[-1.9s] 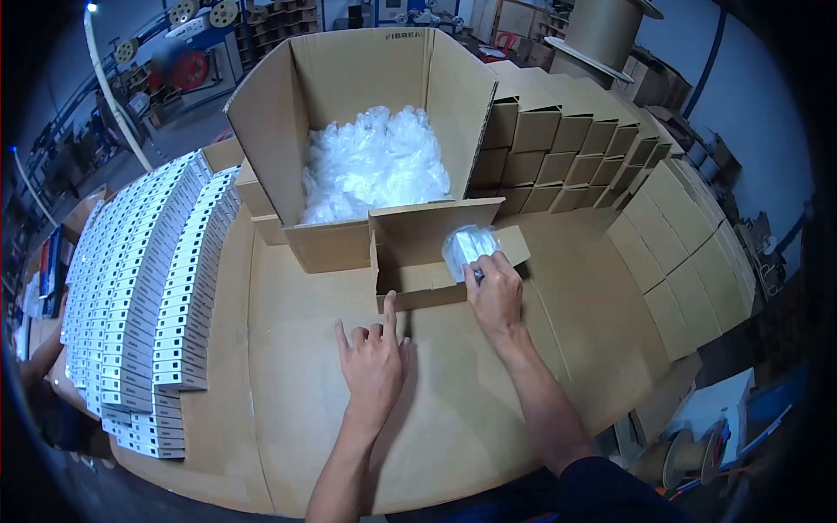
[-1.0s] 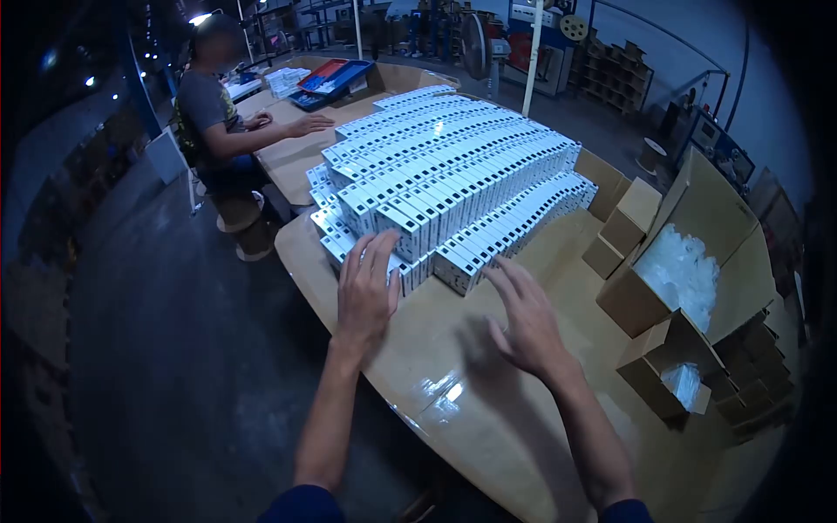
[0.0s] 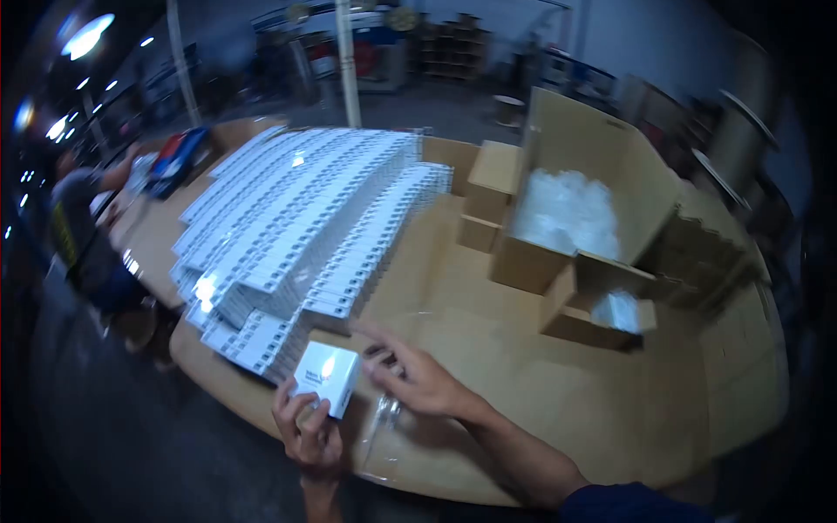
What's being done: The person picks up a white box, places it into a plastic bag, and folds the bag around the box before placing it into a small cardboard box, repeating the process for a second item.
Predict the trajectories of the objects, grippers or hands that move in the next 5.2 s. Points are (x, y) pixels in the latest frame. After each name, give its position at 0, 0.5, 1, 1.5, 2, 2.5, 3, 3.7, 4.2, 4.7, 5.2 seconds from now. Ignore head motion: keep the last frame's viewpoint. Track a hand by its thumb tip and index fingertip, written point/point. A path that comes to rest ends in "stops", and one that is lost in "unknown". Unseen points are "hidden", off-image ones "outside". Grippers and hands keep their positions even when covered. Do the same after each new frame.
small white box: (326, 378) (583, 295) (596, 197) (596, 187) (623, 187) (631, 294) (616, 403) (596, 422) (602, 424) (600, 423) (605, 431)
clear plastic bag: hidden hidden (572, 209) (573, 193) (598, 205) (615, 304) (594, 438) (571, 452) (590, 441) (590, 445) (585, 427)
left hand: (327, 413)/(326, 403) (556, 304)/(561, 284) (568, 210)/(568, 205) (561, 192)/(553, 182) (571, 179)/(568, 150) (600, 282)/(591, 288) (571, 419)/(568, 423) (553, 436)/(542, 440) (592, 448)/(592, 430) (589, 438)/(586, 441) (583, 443)/(560, 407)
right hand: (367, 370)/(359, 327) (594, 311)/(585, 303) (593, 223)/(593, 208) (593, 200)/(594, 201) (616, 198)/(616, 198) (620, 327)/(624, 302) (621, 425)/(611, 427) (588, 455)/(588, 435) (592, 448)/(600, 442) (593, 449)/(598, 443) (594, 449)/(591, 448)

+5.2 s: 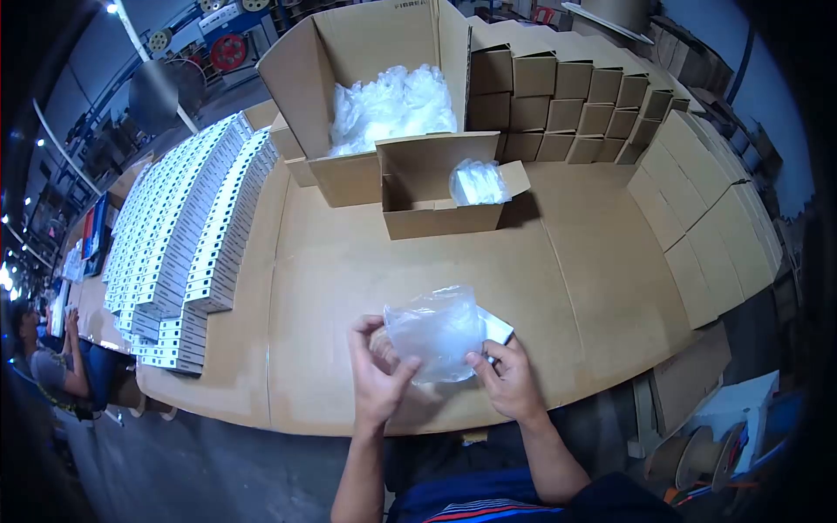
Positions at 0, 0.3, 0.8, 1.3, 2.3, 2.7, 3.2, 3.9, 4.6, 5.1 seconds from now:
small white box: (489, 331) (489, 318) (447, 297) (422, 311) (423, 324) (410, 333) (429, 349) (441, 355) stops
clear plastic bag: (434, 335) (429, 344) (436, 360) (441, 360) (427, 359) (419, 359) (427, 345) (441, 349) (434, 345) (432, 352)
left hand: (422, 356)/(383, 317) (443, 367)/(424, 337) (445, 375)/(426, 347) (450, 376)/(428, 343) (442, 380)/(420, 343) (382, 349)/(399, 333) (387, 352)/(400, 324) (413, 346)/(429, 345) (401, 336)/(420, 337) (388, 341)/(393, 338)
right hand: (465, 358)/(470, 356) (484, 348)/(475, 344) (476, 313)/(473, 294) (445, 301)/(429, 275) (437, 302)/(447, 287) (448, 316)/(445, 301) (466, 334)/(461, 323) (461, 349)/(457, 341) (450, 372)/(440, 349) (451, 365)/(449, 341)

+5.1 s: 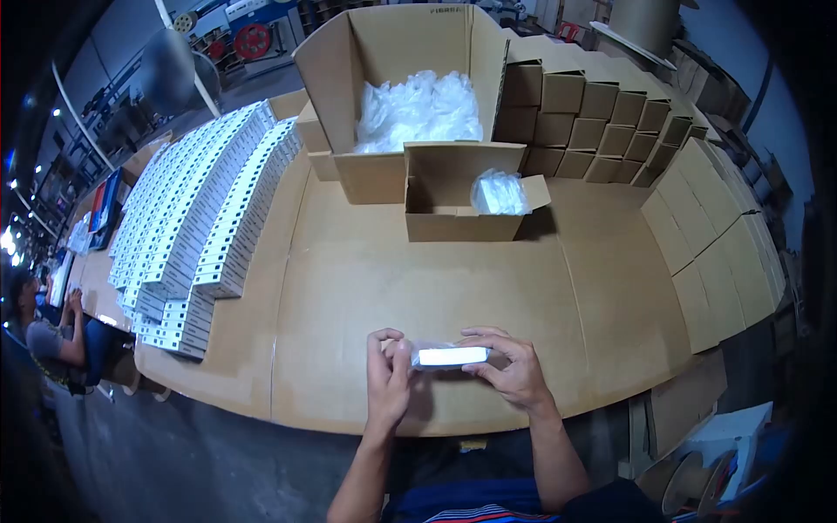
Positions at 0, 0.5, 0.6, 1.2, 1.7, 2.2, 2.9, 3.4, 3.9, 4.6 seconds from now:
small white box: (451, 356) (453, 355) (453, 356) (489, 176) (479, 187) (474, 196) stops
clear plastic bag: (446, 356) (448, 356) (449, 356) (486, 171) (478, 184) (473, 193) stops
small white box: hidden hidden hidden (142, 292) (142, 292) (142, 292) (127, 306) (135, 306) (131, 314) (392, 133)
left hand: (403, 342)/(407, 339) (439, 368)/(433, 345) (438, 366)/(434, 345) (415, 264)/(410, 213) (416, 264)/(405, 214) (417, 268)/(398, 217) (160, 311)/(140, 290) (158, 304)/(150, 284) (161, 334)/(148, 322) (358, 145)/(351, 140)
right hand: (464, 370)/(463, 346) (473, 364)/(469, 339) (475, 367)/(470, 346) (504, 200)/(517, 193) (482, 202)/(490, 196) (484, 206)/(490, 206) (230, 290)/(200, 262) (189, 279)/(164, 266) (183, 279)/(158, 247) (406, 156)/(390, 154)

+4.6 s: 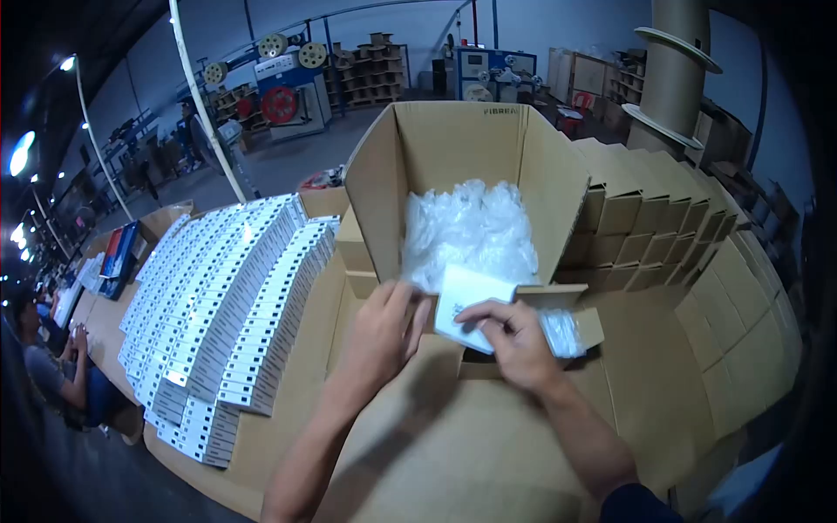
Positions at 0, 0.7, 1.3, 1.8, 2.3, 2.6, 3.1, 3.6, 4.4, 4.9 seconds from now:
small white box: (472, 307) (489, 187) (512, 172) (519, 230) (531, 499) outside (552, 515) (542, 514) (538, 515) (544, 510)
clear plastic bag: hidden (437, 199) (483, 188) (489, 303) (478, 478) (480, 513) outside outside outside (515, 522)
left hand: (424, 306)/(415, 298) (427, 197)/(417, 196) (424, 189)/(412, 180) (472, 321)/(463, 338) (439, 493)/(433, 501) outside/(460, 506) outside outside (504, 522)/(503, 521) (514, 514)/(512, 515)
right hand: (478, 322)/(460, 319) (459, 206)/(466, 191) (495, 180)/(496, 188) (512, 239)/(518, 261) (502, 501)/(503, 495) outside/(510, 516) outside/(538, 507) outside/(523, 519) outside/(519, 521) outside/(527, 515)

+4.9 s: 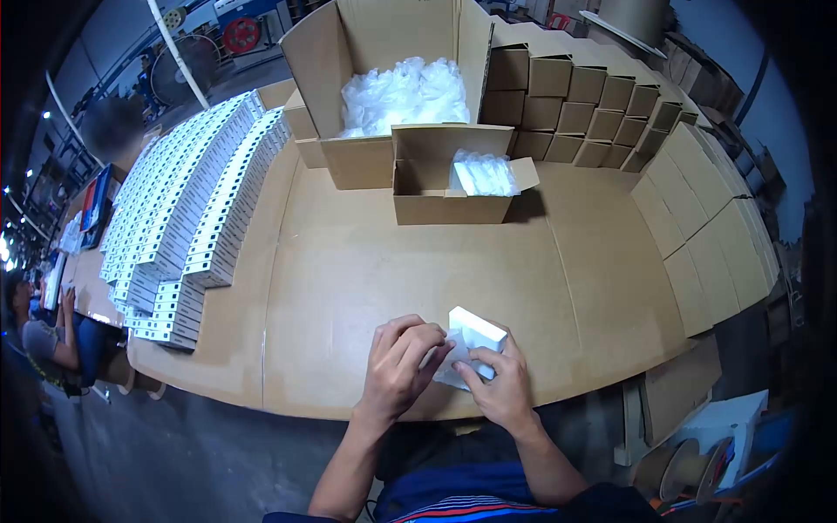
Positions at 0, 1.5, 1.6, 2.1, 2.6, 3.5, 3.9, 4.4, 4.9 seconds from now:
small white box: (476, 336) (502, 322) (501, 321) (517, 302) (461, 297) (442, 311) (436, 323) (443, 331) (443, 336)
clear plastic bag: (451, 360) (446, 310) (441, 317) (436, 331) (444, 349) (445, 357) (441, 354) (443, 328) (441, 333)
left hand: (447, 345)/(439, 338) (451, 332)/(430, 307) (448, 331)/(431, 311) (445, 350)/(436, 330) (450, 359)/(442, 344) (408, 335)/(427, 325) (397, 330)/(424, 323) (397, 327)/(410, 294) (426, 334)/(436, 317)
right hand: (457, 369)/(467, 358) (473, 338)/(481, 340) (472, 339)/(480, 340) (510, 324)/(504, 318) (485, 300)/(476, 273) (456, 284)/(465, 278) (478, 321)/(473, 303) (481, 325)/(473, 312) (454, 343)/(454, 330)

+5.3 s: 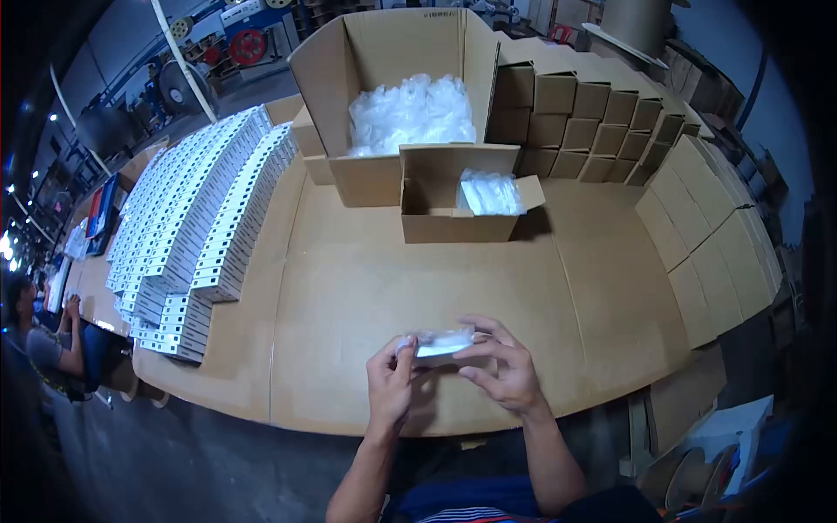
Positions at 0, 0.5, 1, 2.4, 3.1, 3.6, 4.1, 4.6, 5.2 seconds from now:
small white box: (442, 345) (448, 353) (447, 342) (464, 197) (456, 199) stops
clear plastic bag: (438, 343) (443, 354) (441, 343) (463, 195) stops
small white box: hidden hidden hidden hidden (144, 309) (144, 309) (144, 309) (147, 325) (341, 179)
left hand: (407, 340)/(424, 341) (400, 339)/(412, 333) (439, 348)/(441, 330) (439, 252)/(449, 221) (310, 323)/(296, 302) (148, 314)/(111, 310) (134, 326)/(108, 322) (135, 340)/(113, 338) (276, 207)/(270, 200)
right hand: (461, 367)/(461, 349) (462, 364)/(463, 343) (476, 352)/(474, 331) (463, 203)/(469, 200) (441, 212)/(455, 182) (170, 307)/(146, 283) (167, 314)/(142, 289) (145, 317)/(135, 285) (328, 184)/(312, 183)

